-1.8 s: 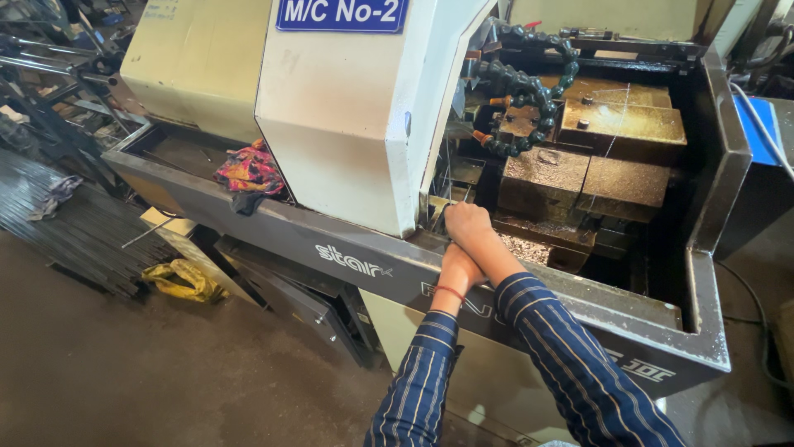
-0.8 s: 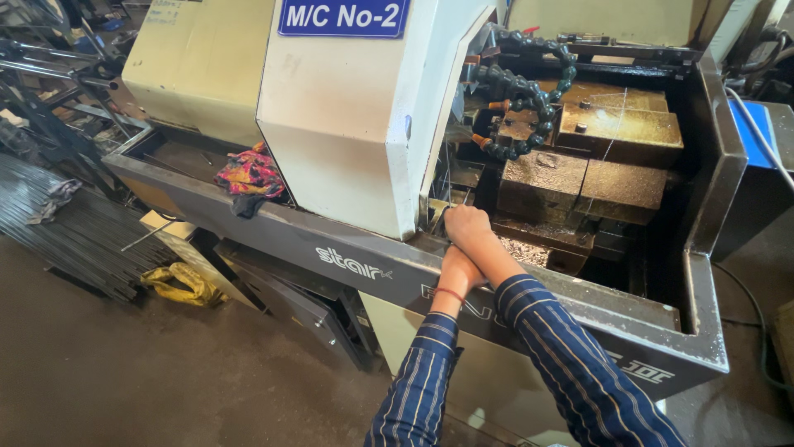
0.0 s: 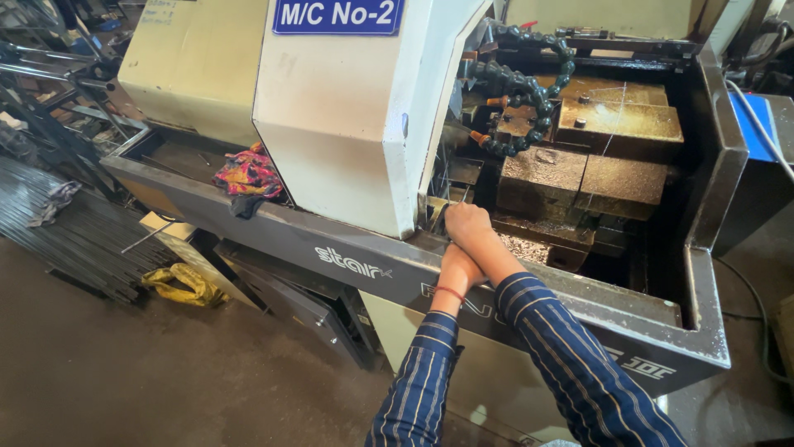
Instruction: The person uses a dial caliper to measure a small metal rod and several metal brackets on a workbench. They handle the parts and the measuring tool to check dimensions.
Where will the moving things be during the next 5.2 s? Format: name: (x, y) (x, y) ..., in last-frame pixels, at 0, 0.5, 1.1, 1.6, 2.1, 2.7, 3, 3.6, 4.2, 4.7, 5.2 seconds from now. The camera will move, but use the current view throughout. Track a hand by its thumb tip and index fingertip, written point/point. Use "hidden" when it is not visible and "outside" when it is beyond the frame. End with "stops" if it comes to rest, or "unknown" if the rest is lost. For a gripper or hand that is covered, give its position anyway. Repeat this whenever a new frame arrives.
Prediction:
small metal rod: hidden hidden hidden hidden (483, 194) (463, 191) (460, 192) (503, 186) (696, 400) outside outside
wire-handled catching scoop: hidden hidden hidden (512, 214) (553, 250) (603, 256) (662, 216) (660, 141) hidden hidden hidden
left hand: (496, 263)/(489, 248) (508, 257)/(484, 257) (508, 253)/(488, 253) (460, 207)/(439, 190) (493, 199)/(489, 187) (479, 185)/(477, 184) (477, 183)/(473, 182) (522, 185)/(515, 185) (703, 283)/(704, 281) outside unknown
right hand: (451, 216)/(453, 218) (486, 169)/(479, 179) (493, 174)/(481, 181) (603, 260)/(584, 261) (656, 353)/(630, 345) (678, 360)/(658, 354) (709, 355)/(704, 341) (654, 165)/(648, 164) (676, 306)/(679, 297) outside unknown

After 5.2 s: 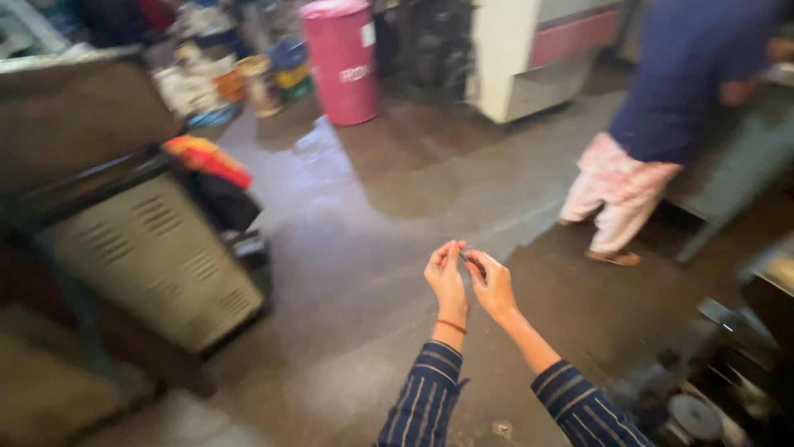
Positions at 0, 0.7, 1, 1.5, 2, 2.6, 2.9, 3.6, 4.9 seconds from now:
small metal rod: (463, 255) (623, 365) (648, 396) (649, 398) (659, 410) (638, 420) (646, 419) (629, 424) (637, 385)
left hand: (454, 241)/(455, 239) (629, 341)/(637, 350) (639, 354)/(643, 355) (657, 380)/(658, 381) (663, 395)/(665, 395) (644, 386)/(652, 397) (548, 320)/(569, 320) (554, 333)/(577, 324) (597, 363)/(605, 362)
right hand: (465, 256)/(465, 247) (631, 355)/(609, 360) (661, 399)/(632, 403) (646, 407)/(658, 405) (667, 417)/(668, 416) (652, 412)/(635, 431) (659, 414)/(637, 418) (642, 424)/(628, 403) outside/(666, 396)

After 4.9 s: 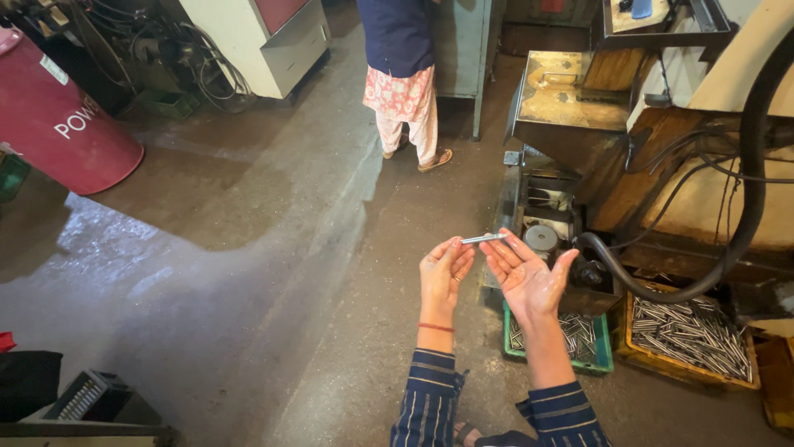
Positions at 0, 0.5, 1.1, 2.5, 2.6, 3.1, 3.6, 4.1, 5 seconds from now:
small metal rod: (484, 238) (495, 239) (505, 251) (516, 248) (514, 248) (525, 239) (522, 240) (518, 245) (521, 249)
left hand: (456, 242)/(460, 238) (478, 250)/(483, 247) (486, 251)/(494, 251) (483, 250)/(490, 248) (480, 249)/(487, 248) (476, 250)/(470, 229) (475, 252)/(468, 231) (474, 250)/(481, 238) (461, 249)/(471, 234)
right hand: (581, 248)/(501, 232) (496, 250)/(506, 228) (506, 258)/(510, 243) (522, 251)/(527, 238) (519, 251)/(523, 237) (531, 242)/(533, 231) (529, 243)/(532, 232) (523, 247)/(526, 234) (526, 252)/(530, 238)

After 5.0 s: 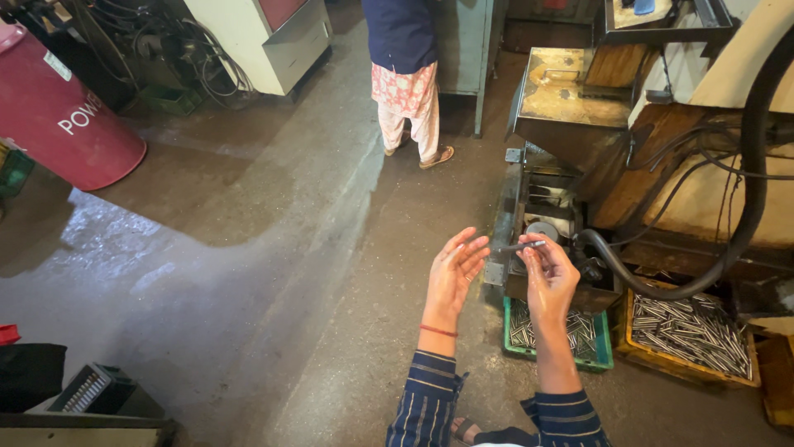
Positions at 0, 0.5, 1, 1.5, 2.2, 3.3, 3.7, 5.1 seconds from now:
small metal rod: (521, 246) (525, 246) (520, 246) (506, 240) (496, 240) (422, 275) (396, 288) (451, 265)
left hand: (462, 246)/(472, 231) (448, 245)/(454, 254) (470, 238)/(476, 241) (455, 234)/(458, 233) (432, 236)/(450, 249) (421, 259)/(430, 236) (363, 267)/(377, 263) (429, 269)/(443, 286)
right hand: (527, 249)/(530, 235) (529, 249)/(533, 235) (526, 248)/(531, 234) (512, 241)/(514, 227) (492, 249)/(492, 236) (459, 276)/(448, 242) (415, 296)/(408, 279) (472, 252)/(472, 264)

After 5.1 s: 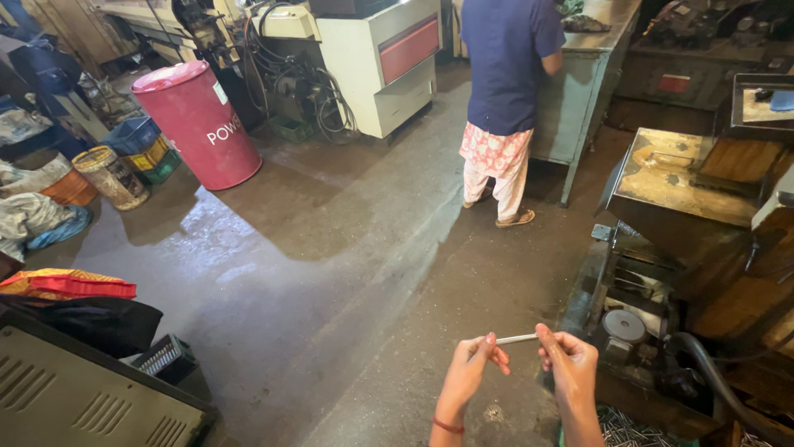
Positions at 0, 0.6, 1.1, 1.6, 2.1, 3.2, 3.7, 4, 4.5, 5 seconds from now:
small metal rod: (516, 338) (506, 330) (507, 331) (501, 331) (503, 333) (494, 338) (472, 345) (451, 357) (437, 377) (429, 359)
left hand: (493, 336)/(504, 358) (484, 331)/(486, 325) (481, 330)/(485, 327) (474, 328)/(479, 328) (474, 330)/(480, 331) (447, 331)/(475, 310) (421, 327)/(452, 305) (407, 328)/(432, 314) (408, 345)/(424, 319) (404, 327)/(426, 308)
right hand: (542, 329)/(539, 342) (536, 332)/(528, 325) (536, 336)/(531, 331) (529, 338)/(526, 330) (531, 339)/(528, 333) (559, 331)/(525, 317) (504, 362)/(493, 338) (495, 353)/(477, 341) (541, 338)/(513, 316) (509, 319)/(488, 306)

